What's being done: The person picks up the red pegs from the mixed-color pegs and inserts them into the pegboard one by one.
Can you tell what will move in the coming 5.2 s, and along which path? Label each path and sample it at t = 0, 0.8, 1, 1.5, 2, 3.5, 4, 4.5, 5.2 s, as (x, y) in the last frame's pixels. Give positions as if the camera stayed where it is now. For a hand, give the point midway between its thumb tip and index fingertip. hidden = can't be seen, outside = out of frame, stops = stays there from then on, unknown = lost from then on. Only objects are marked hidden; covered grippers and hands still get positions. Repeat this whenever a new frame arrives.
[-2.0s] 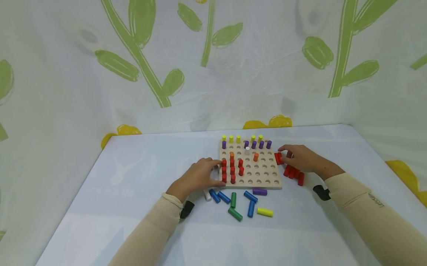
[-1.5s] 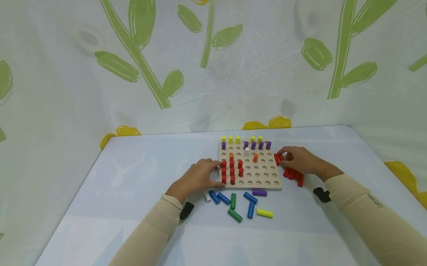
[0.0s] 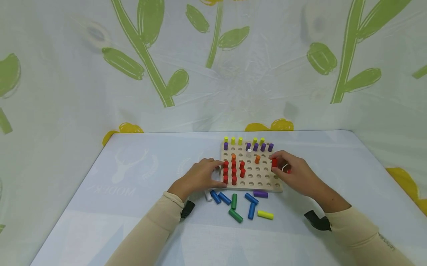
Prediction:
red peg: (274, 163) (254, 169) (250, 169) (244, 175) (243, 179) stops
right hand: (270, 165) (251, 170) (246, 171) (240, 178) (239, 182) (240, 182) (259, 163) (278, 154) (278, 159)

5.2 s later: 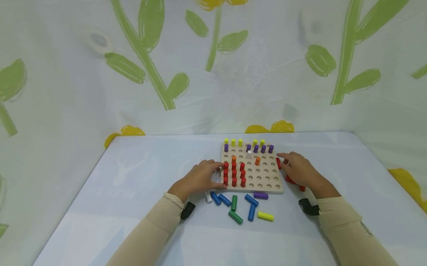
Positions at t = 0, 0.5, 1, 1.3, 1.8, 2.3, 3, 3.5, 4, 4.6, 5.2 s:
red peg: (279, 163) (278, 162) (280, 163) (280, 162) (277, 159) (267, 159) (257, 167) (254, 167) (251, 167) stops
right hand: (278, 161) (277, 162) (277, 163) (277, 161) (273, 160) (263, 161) (257, 167) (253, 168) (249, 168) stops

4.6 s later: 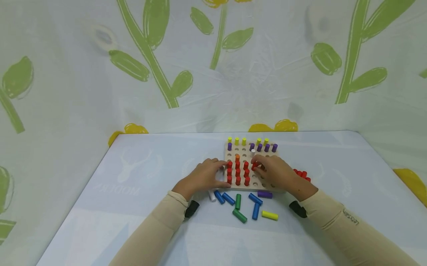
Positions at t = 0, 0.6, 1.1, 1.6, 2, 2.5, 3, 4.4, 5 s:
red peg: (296, 171) (296, 171) (296, 171) (296, 171) (296, 171) (293, 173) (291, 172) (263, 173) (256, 172)
right hand: (252, 169) (252, 168) (273, 169) (288, 173) (292, 176) (293, 178) (289, 177) (261, 176) (254, 176)

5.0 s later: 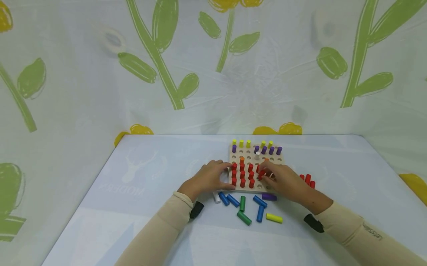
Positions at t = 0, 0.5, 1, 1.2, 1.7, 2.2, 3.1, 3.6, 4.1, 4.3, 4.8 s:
right hand: (259, 178) (257, 178) (257, 179) (257, 179) (264, 179) (282, 173) (302, 171) (301, 178) (299, 181) stops

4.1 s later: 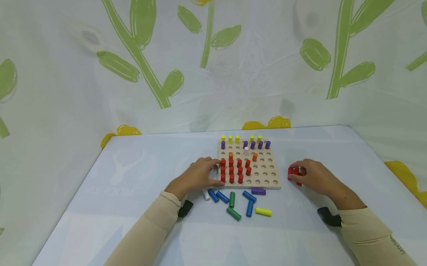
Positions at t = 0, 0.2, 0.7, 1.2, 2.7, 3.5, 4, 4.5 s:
red peg: (290, 173) (291, 172) (290, 173) (287, 173) (252, 177) (250, 178) stops
right hand: (288, 175) (288, 175) (287, 176) (285, 176) (250, 179) (247, 182) (255, 177) (281, 167)

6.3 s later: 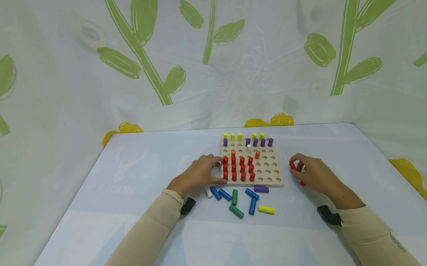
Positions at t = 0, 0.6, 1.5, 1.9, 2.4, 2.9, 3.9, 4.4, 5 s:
red peg: (293, 166) (279, 166) (261, 165) (261, 168) stops
right hand: (289, 170) (275, 169) (258, 170) (259, 171) (258, 171) (257, 171) (260, 170) (284, 166) (299, 178)

